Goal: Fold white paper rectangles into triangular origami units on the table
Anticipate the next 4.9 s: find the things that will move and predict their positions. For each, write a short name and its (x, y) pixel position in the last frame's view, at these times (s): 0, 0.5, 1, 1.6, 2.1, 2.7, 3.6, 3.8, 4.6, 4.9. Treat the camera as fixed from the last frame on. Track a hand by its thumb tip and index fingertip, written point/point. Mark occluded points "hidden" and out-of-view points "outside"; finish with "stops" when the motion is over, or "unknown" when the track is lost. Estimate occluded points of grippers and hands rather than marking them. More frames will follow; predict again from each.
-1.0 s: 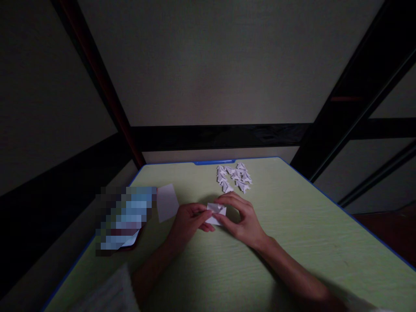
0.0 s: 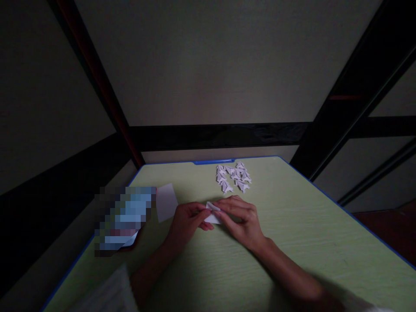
white partly folded origami paper: (213, 214) (212, 213) (210, 205) (212, 212) (213, 217) (210, 223) (207, 220) (212, 218) (207, 217) (208, 218)
left hand: (213, 210)/(212, 213) (214, 210)/(212, 213) (210, 208)/(209, 211) (213, 214)/(213, 219) (214, 214)/(214, 219) (211, 211)/(208, 221) (207, 206)/(203, 215) (213, 207)/(210, 216) (210, 205)/(205, 217) (211, 205)/(206, 217)
right hand: (218, 214)/(209, 206) (219, 213)/(209, 208) (217, 209)/(212, 209) (217, 210)/(216, 215) (216, 209)/(215, 214) (212, 212)/(215, 218) (208, 218)/(216, 216) (212, 210)/(221, 206) (213, 209)/(216, 207) (213, 213)/(214, 209)

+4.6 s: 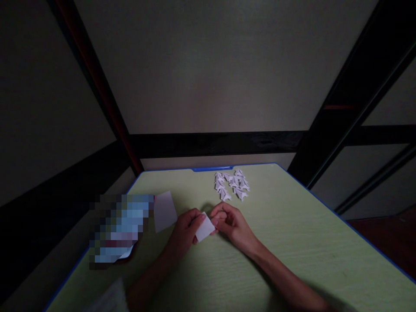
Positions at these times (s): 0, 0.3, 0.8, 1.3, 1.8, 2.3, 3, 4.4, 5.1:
white partly folded origami paper: (205, 228) (205, 230) (205, 229) (208, 222) (210, 224) (209, 225) (209, 229) (214, 222) (209, 222)
left hand: (207, 215)/(202, 227) (209, 216)/(204, 228) (209, 214)/(204, 227) (209, 217)/(208, 224) (211, 220)/(209, 227) (213, 220)/(210, 232) (215, 222)/(209, 233) (211, 219)/(213, 224) (206, 215)/(197, 208)
right hand: (211, 221)/(214, 218) (211, 224)/(212, 220) (209, 226)/(207, 225) (212, 222)/(209, 223) (213, 216)/(216, 218) (212, 215)/(216, 219) (210, 217)/(216, 228) (212, 210)/(217, 219) (206, 222)/(212, 227)

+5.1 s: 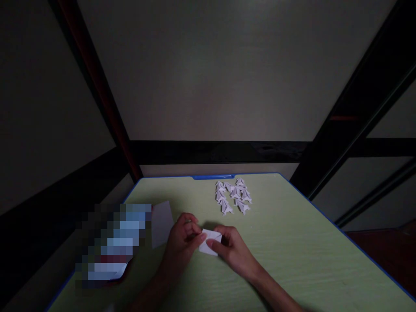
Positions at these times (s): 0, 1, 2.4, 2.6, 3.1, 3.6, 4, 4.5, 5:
white partly folded origami paper: (209, 242) (213, 234) (202, 231) (203, 234) (207, 234) (209, 235) (207, 235) (205, 237) (209, 234)
left hand: (207, 234)/(197, 225) (213, 237)/(207, 236) (204, 231)/(206, 229) (206, 233)/(208, 235) (210, 231)/(209, 239) (211, 229)/(209, 239) (211, 231)/(210, 240) stops
right hand: (207, 241)/(212, 247) (213, 232)/(219, 226) (210, 238)/(205, 227) (209, 238)/(204, 235) (212, 232)/(211, 236) (215, 227)/(216, 232) (213, 230)/(214, 234) (211, 230)/(213, 243) (217, 223)/(219, 241)

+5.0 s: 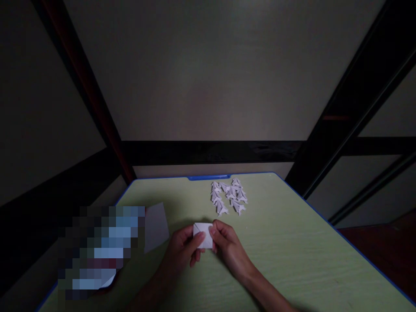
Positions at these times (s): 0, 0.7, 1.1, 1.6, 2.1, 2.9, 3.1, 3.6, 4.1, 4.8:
white partly folded origami paper: (203, 236) (206, 235) (208, 236) (211, 241) (208, 242) (207, 244) (207, 243) (209, 243) stops
left hand: (208, 233)/(205, 245) (200, 231)/(199, 228) (204, 240)/(206, 235) (207, 244)/(208, 246) (204, 238)/(202, 242) (204, 237)/(198, 241) (204, 236)/(197, 239) (203, 241)/(202, 243) (203, 238)/(200, 245) (209, 236)/(203, 244)
right hand: (211, 225)/(214, 243) (208, 229)/(214, 236) (209, 227)/(214, 235) (209, 230)/(213, 238) (207, 231)/(212, 240) (205, 233)/(211, 240) (204, 234)/(209, 243) (206, 238)/(210, 245) (204, 238)/(207, 247) (206, 242)/(211, 246)

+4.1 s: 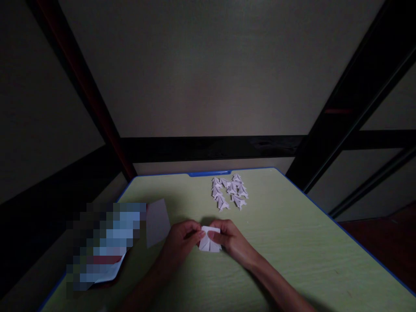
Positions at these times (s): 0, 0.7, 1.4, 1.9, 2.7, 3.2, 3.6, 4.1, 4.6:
white partly folded origami paper: (210, 239) (212, 238) (212, 238) (213, 239) (214, 243) (214, 246) (213, 243) (215, 242) (205, 232)
left hand: (205, 233)/(202, 240) (210, 231)/(205, 239) (208, 230)/(205, 243) (207, 230)/(205, 240) (209, 235)/(205, 248) (209, 245)/(204, 258) (209, 242)/(206, 250) (209, 243)/(205, 253) (204, 227)/(195, 238)
right hand: (205, 233)/(209, 241) (208, 236)/(213, 240) (207, 235)/(212, 239) (209, 238)/(213, 242) (211, 241)/(214, 244) (211, 246)/(213, 247) (209, 242)/(213, 245) (211, 241)/(215, 244) (204, 245)/(205, 246)

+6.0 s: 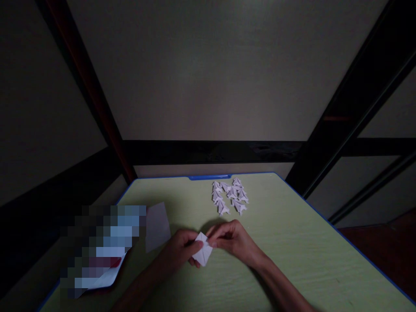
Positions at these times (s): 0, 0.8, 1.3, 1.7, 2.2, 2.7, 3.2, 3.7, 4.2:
white partly folded origami paper: (202, 249) (205, 250) (205, 248) (205, 249) (204, 250) (205, 250) (206, 240) (199, 229) (201, 231)
left hand: (209, 244)/(205, 255) (211, 244)/(204, 253) (210, 243)/(208, 251) (210, 243)/(206, 253) (210, 244)/(206, 252) (210, 245)/(207, 253) (210, 236)/(213, 243) (208, 231)/(206, 236) (208, 235)/(207, 240)
right hand: (210, 245)/(209, 244) (207, 242)/(210, 244) (208, 237)/(210, 240) (206, 235)/(212, 237) (205, 245)/(213, 247) (206, 237)/(212, 248) (211, 228)/(215, 239) (207, 236)/(214, 228) (206, 237)/(210, 232)

